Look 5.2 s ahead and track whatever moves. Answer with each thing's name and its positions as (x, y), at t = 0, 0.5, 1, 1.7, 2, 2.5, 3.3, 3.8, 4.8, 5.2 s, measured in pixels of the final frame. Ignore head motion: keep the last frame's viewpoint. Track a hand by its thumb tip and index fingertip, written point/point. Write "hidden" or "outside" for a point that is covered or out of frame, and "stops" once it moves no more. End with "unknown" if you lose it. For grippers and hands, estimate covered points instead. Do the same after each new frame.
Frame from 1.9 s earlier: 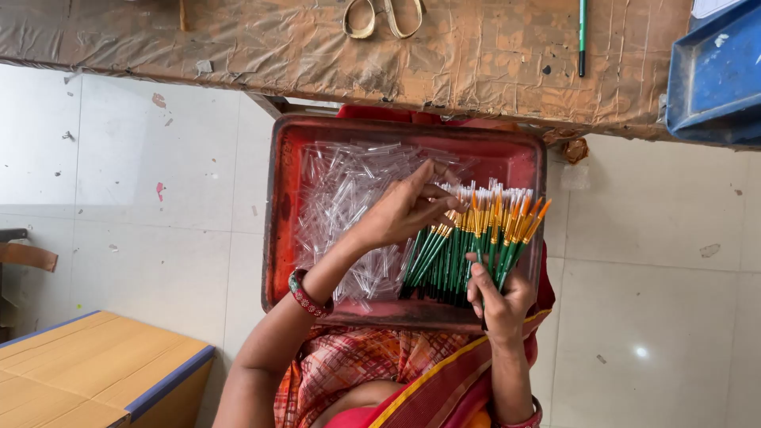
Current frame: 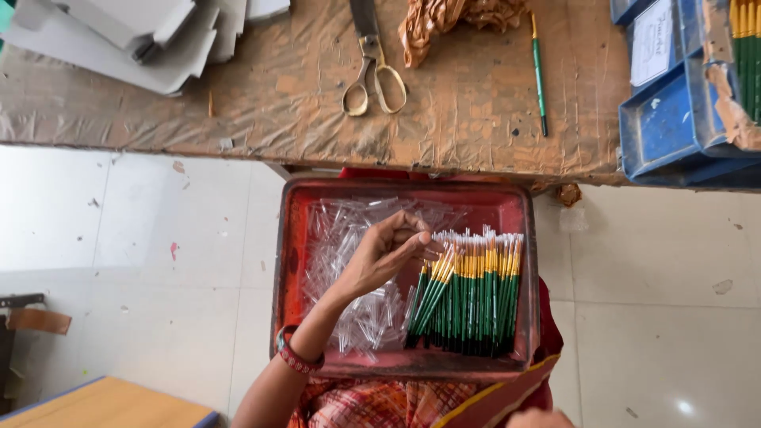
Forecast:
small bunch of green paintbrushes: hidden hidden hidden (518, 282) (515, 277) (507, 313) (522, 296) (505, 320) (499, 324) (486, 311)
handful of clear plastic brush caps: (419, 235) (393, 220) (396, 231) (400, 243) (401, 248) (441, 227) (443, 259) (455, 243) (458, 244) (452, 261)
left hand: (423, 235)/(427, 235) (407, 223)/(404, 213) (405, 253)/(393, 246) (393, 248)/(396, 245) (401, 252)/(403, 246) (437, 223)/(452, 227) (452, 270)/(447, 258) (448, 237)/(464, 236) (450, 234)/(467, 239) (461, 268)/(449, 273)

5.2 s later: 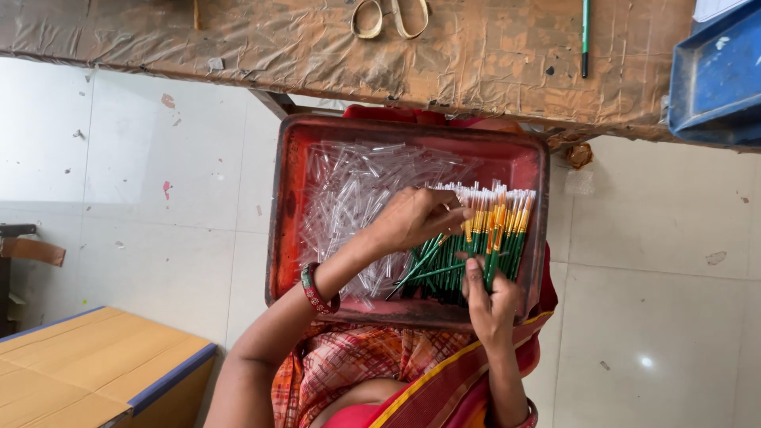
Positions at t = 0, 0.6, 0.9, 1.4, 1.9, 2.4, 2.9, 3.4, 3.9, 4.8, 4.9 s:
small bunch of green paintbrushes: (485, 259) (492, 250) (488, 245) (482, 267) (480, 254) (478, 259) (466, 258) hidden hidden hidden hidden
thick bundle of capped green paintbrushes: hidden hidden hidden hidden hidden hidden hidden (480, 246) (457, 252) (484, 272) (493, 269)
handful of clear plastic brush caps: (454, 207) (452, 201) (450, 198) (448, 192) (456, 200) (463, 194) (451, 218) hidden hidden hidden hidden
left hand: (464, 214)/(450, 220) (386, 226)/(389, 226) (404, 215)/(411, 215) (442, 182)/(455, 180) (463, 210)/(464, 185) (459, 188)/(469, 185) (463, 228)/(437, 232) (434, 263)/(412, 252) (461, 245)/(430, 227) (467, 311)/(460, 257) (481, 310)/(470, 252)
right hand: (474, 263)/(458, 260) (487, 256)/(482, 238) (483, 259)/(471, 242) (470, 278)/(455, 269) (467, 261)/(458, 249) (477, 274)/(465, 264) (468, 271)/(460, 262) (503, 266)/(516, 259) (455, 253)/(504, 246) (456, 281)/(473, 236) (456, 284)/(477, 239)

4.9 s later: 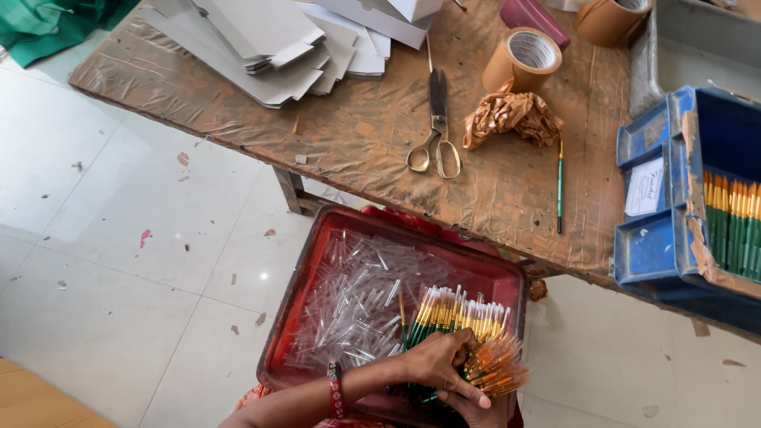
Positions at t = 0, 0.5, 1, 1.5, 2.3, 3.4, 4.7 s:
thick bundle of capped green paintbrushes: (482, 378) (519, 372) (613, 186) (566, 199) (546, 244) (580, 232) (512, 280)
left hand: (478, 408)/(466, 357) (511, 404)/(520, 338) (684, 225)/(697, 96) (610, 214)/(607, 150) (547, 241)/(571, 238) (511, 193)/(507, 208) (529, 303)/(533, 296)
right hand: (443, 391)/(465, 351) (482, 366)/(505, 350) (580, 197)/(593, 180) (493, 217)/(530, 198) (469, 304)/(480, 296) (567, 200)/(588, 202) (451, 331)/(465, 343)

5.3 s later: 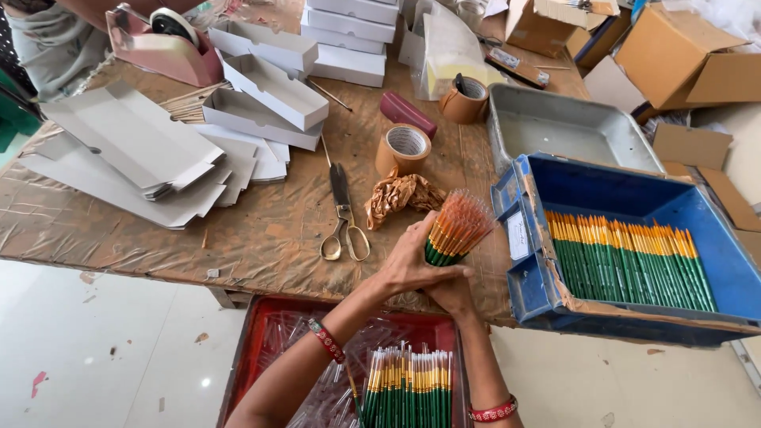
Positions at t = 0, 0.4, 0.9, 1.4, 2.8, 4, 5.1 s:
thick bundle of capped green paintbrushes: (447, 247) (443, 241) (442, 240) (441, 242) (439, 287) (468, 201) (504, 113)
left hand: (464, 271)/(451, 215) (430, 244)/(429, 240) (425, 242)/(427, 237) (426, 244)/(427, 238) (446, 286)/(455, 294) (406, 236)/(402, 249) (401, 238)/(396, 249)
right hand: (416, 275)/(421, 260) (421, 267)/(435, 242) (420, 268)/(433, 245) (421, 269)/(434, 245) (386, 355)/(392, 338) (419, 234)/(428, 223) (531, 120)/(506, 123)

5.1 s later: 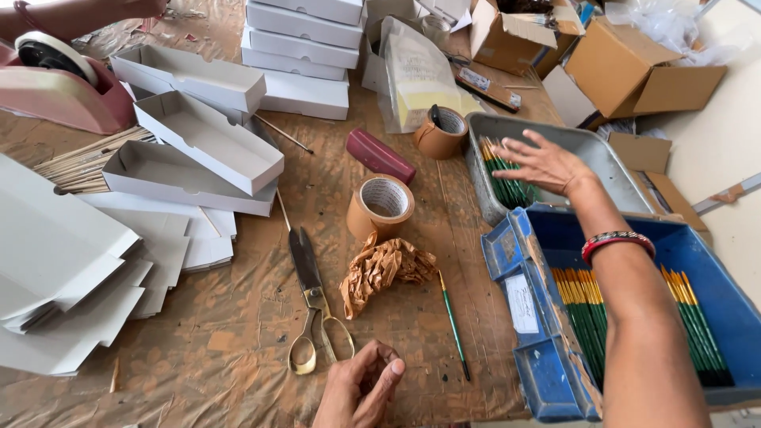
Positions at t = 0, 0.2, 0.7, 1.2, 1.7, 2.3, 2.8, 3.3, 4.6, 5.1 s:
thick bundle of capped green paintbrushes: outside outside outside outside outside outside (476, 318) (451, 320) (443, 368) (451, 356)
left hand: (401, 362)/(393, 374) (398, 366)/(389, 379) (402, 347)/(391, 348) (394, 351)/(385, 352) (394, 353)/(384, 357) (438, 418)/(430, 366) (524, 365)/(496, 265) (496, 366)/(467, 281) (365, 338)/(378, 352) (352, 340)/(364, 378)
right hand: (524, 171)/(494, 173) (524, 188)/(502, 181) outside outside outside outside (426, 320)/(450, 290) (389, 335)/(419, 300) (436, 336)/(463, 331) (430, 333)/(456, 319)

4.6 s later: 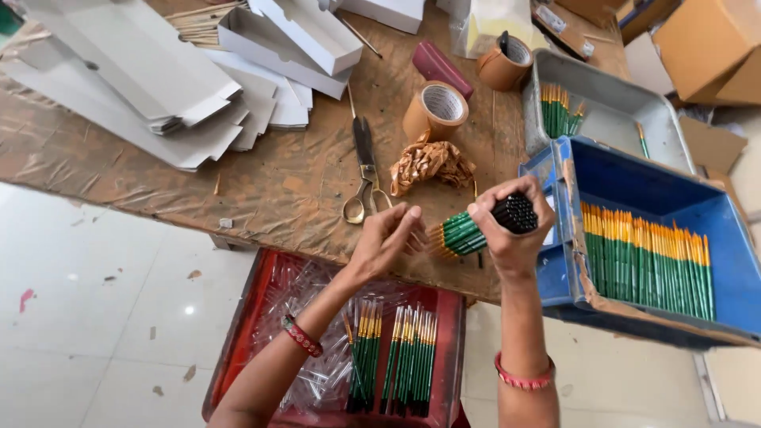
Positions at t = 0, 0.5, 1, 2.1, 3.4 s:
thick bundle of capped green paintbrushes: (482, 226) (490, 230) (487, 223) (471, 208) (449, 215)
left hand: (420, 209)/(424, 228) (409, 208)/(410, 243) (415, 225)/(413, 261) (488, 237)/(480, 176) (459, 253)/(452, 215)
right hand: (482, 203)/(505, 198) (475, 208)/(500, 198) (508, 206)/(530, 199) (432, 240)/(439, 224) (420, 248)/(428, 232)

